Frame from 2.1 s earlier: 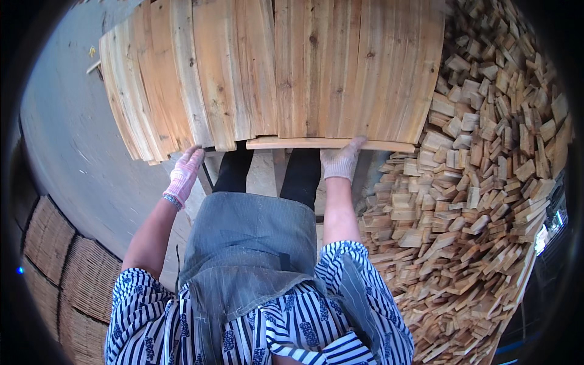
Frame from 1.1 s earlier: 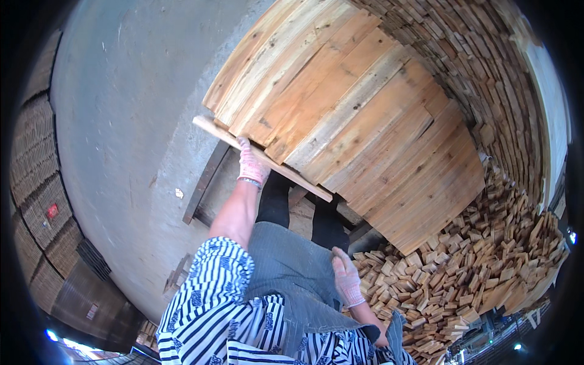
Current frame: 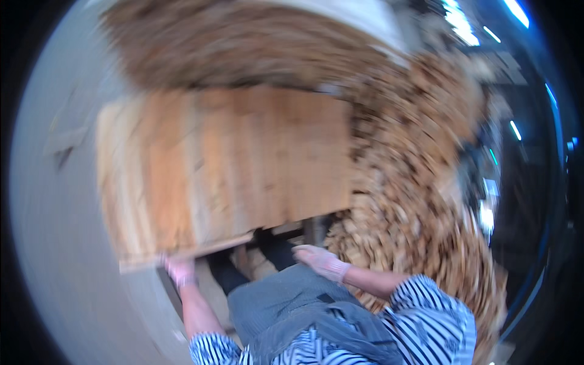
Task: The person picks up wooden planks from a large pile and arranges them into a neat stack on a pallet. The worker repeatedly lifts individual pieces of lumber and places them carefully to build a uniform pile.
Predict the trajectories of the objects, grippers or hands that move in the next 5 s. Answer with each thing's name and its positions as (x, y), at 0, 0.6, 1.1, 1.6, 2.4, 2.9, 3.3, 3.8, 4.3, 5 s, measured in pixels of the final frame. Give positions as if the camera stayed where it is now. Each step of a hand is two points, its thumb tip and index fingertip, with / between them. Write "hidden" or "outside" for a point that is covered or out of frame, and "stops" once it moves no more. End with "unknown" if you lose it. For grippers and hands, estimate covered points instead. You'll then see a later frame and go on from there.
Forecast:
narrow wooden plank: (187, 253) (208, 247) (206, 183) (299, 151) (416, 120) (421, 170) (411, 160) (353, 96) (274, 221) (220, 111)
small bundle of wooden planks: hidden hidden hidden (447, 120) (431, 169) (399, 184) (380, 180) (378, 131) (289, 169) (266, 114)
left hand: (172, 247)/(175, 237) (202, 203)/(208, 199) (198, 157)/(208, 162) (220, 247)/(196, 244) (429, 118)/(420, 122) (422, 198)/(411, 188) (404, 199)/(391, 192) (349, 214)/(348, 180) (349, 253)/(315, 185) (261, 162)/(251, 132)
right hand: (298, 254)/(296, 250) (314, 246)/(308, 246) (445, 130)/(454, 131) (446, 97)/(456, 113) (434, 196)/(430, 187) (427, 201)/(412, 191) (407, 192)/(393, 179) (409, 231)/(389, 193) (351, 238)/(359, 157) (291, 164)/(282, 123)

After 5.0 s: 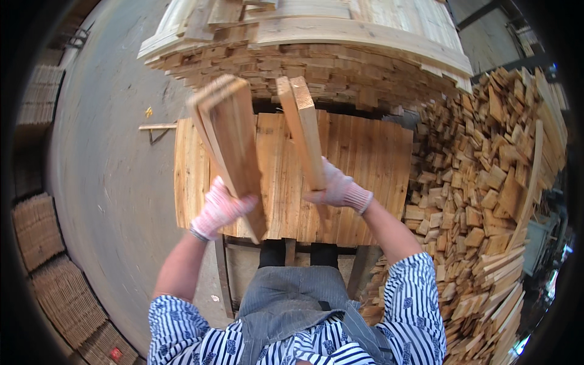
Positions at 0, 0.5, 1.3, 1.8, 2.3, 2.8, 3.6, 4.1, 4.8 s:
narrow wooden plank: (228, 155) (234, 139) (233, 140) (231, 138) (236, 133) stops
small bundle of wooden planks: (306, 141) (352, 186) (366, 169) (353, 145) (358, 132) stops
long thin wooden plank: (534, 173) (534, 173) (534, 173) (534, 173) (534, 173) (525, 180) (527, 178) (523, 183) (476, 226)
small bundle of wooden planks: hidden hidden hidden hidden hidden hidden (523, 165) (527, 180) (469, 224)
left hand: (256, 198)/(256, 170) (241, 138)/(242, 121) (233, 142)/(237, 130) (231, 143)/(231, 128) (258, 169)/(246, 141) (295, 227)/(285, 211) (505, 132)/(501, 132) (518, 180)/(511, 168) (473, 245)/(469, 218)
right hand: (305, 197)/(308, 156) (355, 196)/(354, 168) (372, 178)/(367, 153) (353, 139)/(348, 128) (334, 240)/(343, 212) (515, 200)/(532, 200) (536, 174)/(526, 179) (524, 191)/(511, 187) (458, 241)/(447, 221)

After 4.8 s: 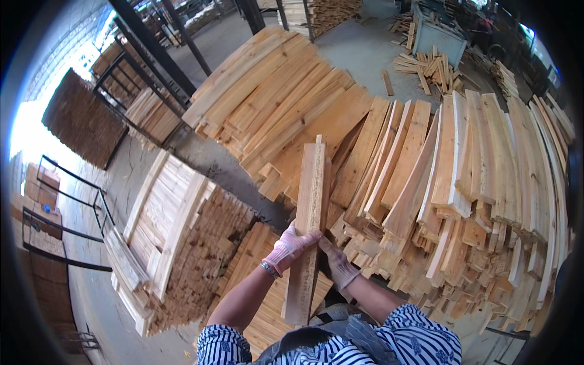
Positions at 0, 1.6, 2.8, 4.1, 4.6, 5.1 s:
long thin wooden plank: (317, 214) (252, 304) (334, 284) (323, 287) stops
small bundle of wooden planks: (304, 228) (231, 324) (268, 364) hidden hidden hidden
large bundle of wooden planks: hidden hidden hidden (240, 85) (241, 77) (257, 72)
left hand: (320, 233)/(307, 220) (263, 336)/(252, 321) (268, 363)/(264, 360) (251, 290)/(254, 281) (179, 116)/(185, 124) (200, 91)/(199, 95)
right hand: (322, 239)/(313, 236) (262, 339)/(244, 317) (325, 297)/(311, 289) (265, 169)/(273, 158) (253, 105)/(273, 94) (249, 104)/(268, 96)

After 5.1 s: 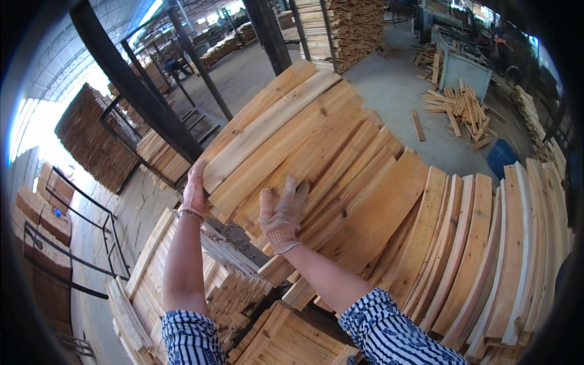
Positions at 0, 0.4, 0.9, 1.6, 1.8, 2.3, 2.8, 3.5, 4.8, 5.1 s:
large bundle of wooden planks: (278, 141) (280, 153) (296, 159) (321, 167) (324, 205) (346, 307) (343, 325) outside outside outside
left hand: (201, 161)/(203, 160) (236, 187)/(226, 181) (249, 178)/(239, 177) (279, 195)/(254, 179) (293, 240)/(272, 215) (323, 317)/(298, 281) (335, 326)/(304, 287) outside/(298, 361) outside outside
right hand: (266, 190)/(294, 176) (315, 168)/(331, 173) (315, 175)/(342, 181) (327, 171)/(341, 169) (343, 203)/(354, 194) (356, 333)/(387, 291) (369, 315)/(387, 282) (369, 364)/(375, 339) outside outside

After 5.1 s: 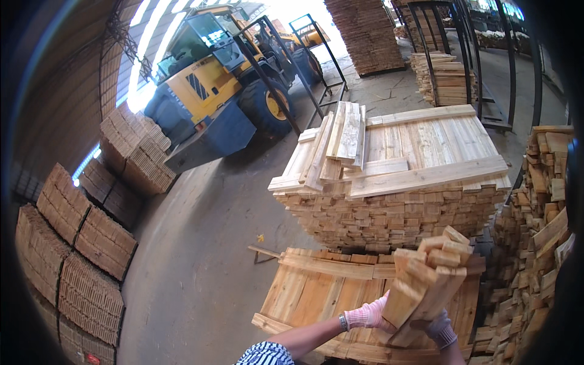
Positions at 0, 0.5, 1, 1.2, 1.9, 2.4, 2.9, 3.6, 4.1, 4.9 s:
large bundle of wooden planks: (424, 287) (377, 289) (359, 309) (351, 312) (358, 311) (339, 301) (343, 303) (351, 308) (339, 312) (324, 308)
left hand: (394, 333)/(404, 315) (361, 318)/(371, 316) (351, 313)/(347, 310) (354, 310)/(343, 303) (312, 306)/(297, 292) (298, 308)/(286, 294) (283, 309)/(276, 296) (287, 304)/(277, 294) (286, 303)/(280, 296) (293, 299)/(289, 292)
right hand: (407, 330)/(417, 306) (391, 316)/(395, 302) (359, 316)/(389, 308) (360, 313)/(388, 304) (350, 321)/(375, 309) (331, 314)/(348, 306) (348, 315)/(373, 304) (346, 316)/(373, 305) (335, 314)/(355, 308) (340, 313)/(368, 303)

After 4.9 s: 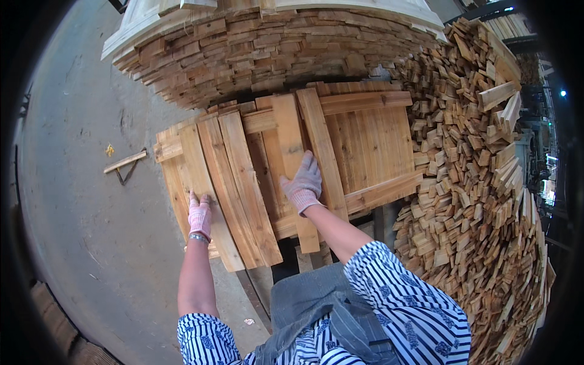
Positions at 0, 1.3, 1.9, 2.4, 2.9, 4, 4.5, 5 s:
large bundle of wooden planks: (260, 182) (242, 186) (197, 197) (213, 188) (249, 169) stops
bundle of reddish wooden planks: hidden hidden hidden (499, 106) (499, 106) (488, 95) (471, 134) (466, 126)
left hand: (206, 194)/(193, 189) (208, 196)/(197, 200) (184, 204)/(174, 205) (174, 203)/(173, 204) (270, 189)/(260, 182) (497, 111)/(482, 92) (489, 139)/(475, 140) (484, 177)/(471, 141)
right hand: (283, 179)/(310, 151) (287, 173)/(298, 159) (245, 181)/(268, 167) (244, 189)/(263, 170) (431, 186)/(431, 182) (504, 113)/(495, 133) (485, 177)/(468, 167) (473, 179)/(468, 155)

